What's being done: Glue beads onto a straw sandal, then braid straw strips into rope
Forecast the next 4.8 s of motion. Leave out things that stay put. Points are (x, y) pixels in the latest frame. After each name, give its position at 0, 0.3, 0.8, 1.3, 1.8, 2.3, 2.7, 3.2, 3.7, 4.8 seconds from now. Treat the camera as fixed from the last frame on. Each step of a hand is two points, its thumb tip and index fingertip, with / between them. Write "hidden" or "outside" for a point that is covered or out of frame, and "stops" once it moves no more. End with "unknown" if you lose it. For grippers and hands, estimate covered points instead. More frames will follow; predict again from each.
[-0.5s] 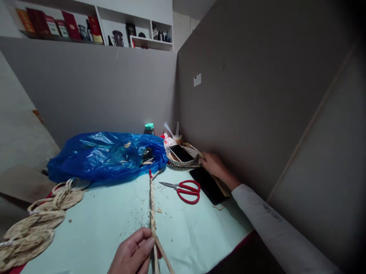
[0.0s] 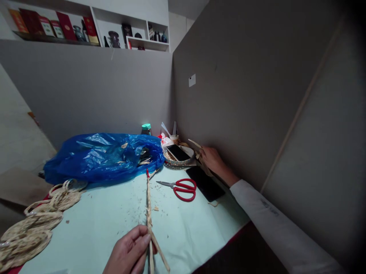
straw strip: (202, 151) (202, 145) (176, 221) (165, 255) (163, 256) outside (159, 242) (163, 237) hidden hidden
right hand: (200, 151)/(199, 155) (199, 144)/(198, 151) (171, 218)/(170, 223) (162, 257)/outside (162, 265)/outside (159, 256)/(156, 255) (162, 250)/(153, 247) (179, 250)/(169, 251) (157, 272)/(152, 261) (152, 240)/(154, 260)

